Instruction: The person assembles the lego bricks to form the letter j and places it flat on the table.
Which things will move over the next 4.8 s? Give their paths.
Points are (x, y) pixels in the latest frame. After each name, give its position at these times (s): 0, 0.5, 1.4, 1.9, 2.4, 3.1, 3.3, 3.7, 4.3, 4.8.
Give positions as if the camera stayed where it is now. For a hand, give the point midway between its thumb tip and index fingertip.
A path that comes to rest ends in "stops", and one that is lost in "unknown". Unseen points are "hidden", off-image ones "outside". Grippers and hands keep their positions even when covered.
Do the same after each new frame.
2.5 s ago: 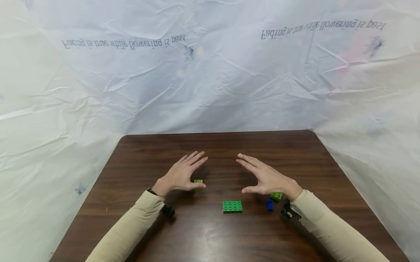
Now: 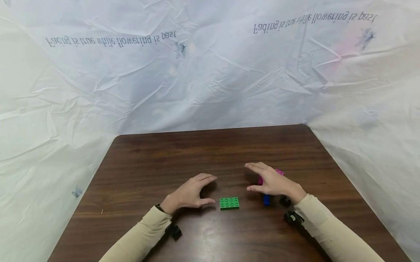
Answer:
magenta square lego brick: (261, 180) (261, 180) (261, 180) (266, 182) (265, 183) (252, 191) (251, 194) (247, 199) (244, 202) (243, 203)
left hand: (217, 192) (227, 202) (231, 209) stops
right hand: (248, 179) (257, 181) (263, 183) (264, 184) (261, 184) (250, 194) (249, 196) (244, 201) (241, 205) (240, 207)

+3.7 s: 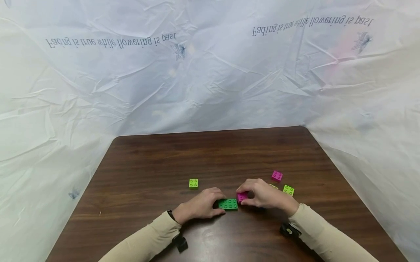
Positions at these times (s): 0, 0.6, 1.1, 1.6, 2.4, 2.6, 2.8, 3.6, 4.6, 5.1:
left hand: (228, 209) (228, 209) (228, 209) (228, 208) (228, 208) (227, 209) (227, 208) (215, 191) (201, 180) (200, 180)
right hand: (240, 200) (237, 203) (235, 206) stops

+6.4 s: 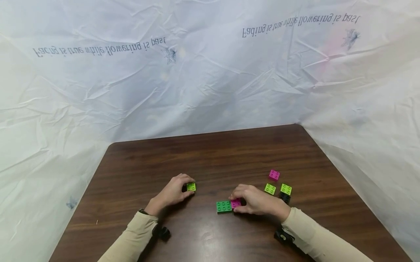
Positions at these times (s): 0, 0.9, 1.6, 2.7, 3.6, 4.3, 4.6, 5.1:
lime green square lego brick: (191, 187) (194, 187) (198, 189) (209, 195) (215, 201) (217, 205) stops
left hand: (195, 189) (199, 188) (203, 190) (214, 197) (221, 204) (223, 208) stops

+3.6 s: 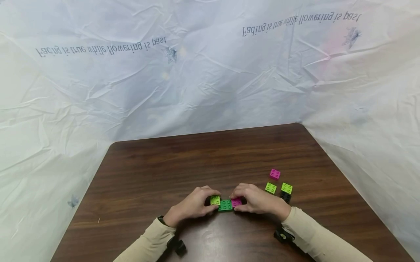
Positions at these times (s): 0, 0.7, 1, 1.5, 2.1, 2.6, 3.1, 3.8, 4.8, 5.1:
right hand: (233, 207) (234, 208) (234, 207) (234, 207) (233, 207) (232, 206) (236, 194) (248, 176) (264, 168) (266, 169)

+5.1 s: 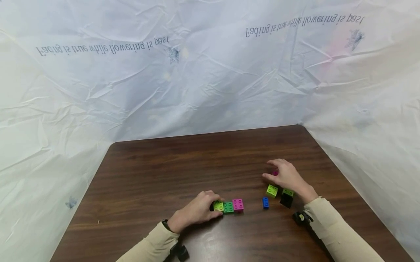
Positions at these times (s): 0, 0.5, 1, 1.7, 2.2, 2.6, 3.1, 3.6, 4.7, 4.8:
magenta square lego brick: (276, 174) (276, 174) (277, 175) (279, 175) (278, 174) (274, 170) (271, 170) (265, 173) (250, 184) (248, 187)
right hand: (268, 171) (274, 173) (276, 176) (277, 176) (276, 175) (273, 173) (269, 173) (262, 176) (246, 189) (245, 192)

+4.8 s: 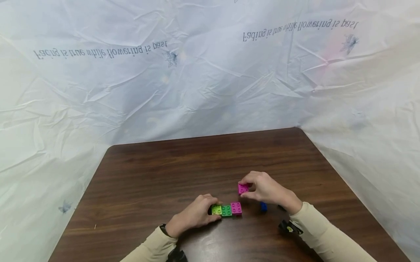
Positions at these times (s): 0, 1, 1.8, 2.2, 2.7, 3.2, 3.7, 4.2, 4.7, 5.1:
magenta square lego brick: (243, 188) (236, 203) (236, 203) stops
right hand: (242, 194) (235, 206) (234, 208) (234, 209) (234, 211) (236, 211) (235, 211) (234, 211) (234, 202) (238, 195)

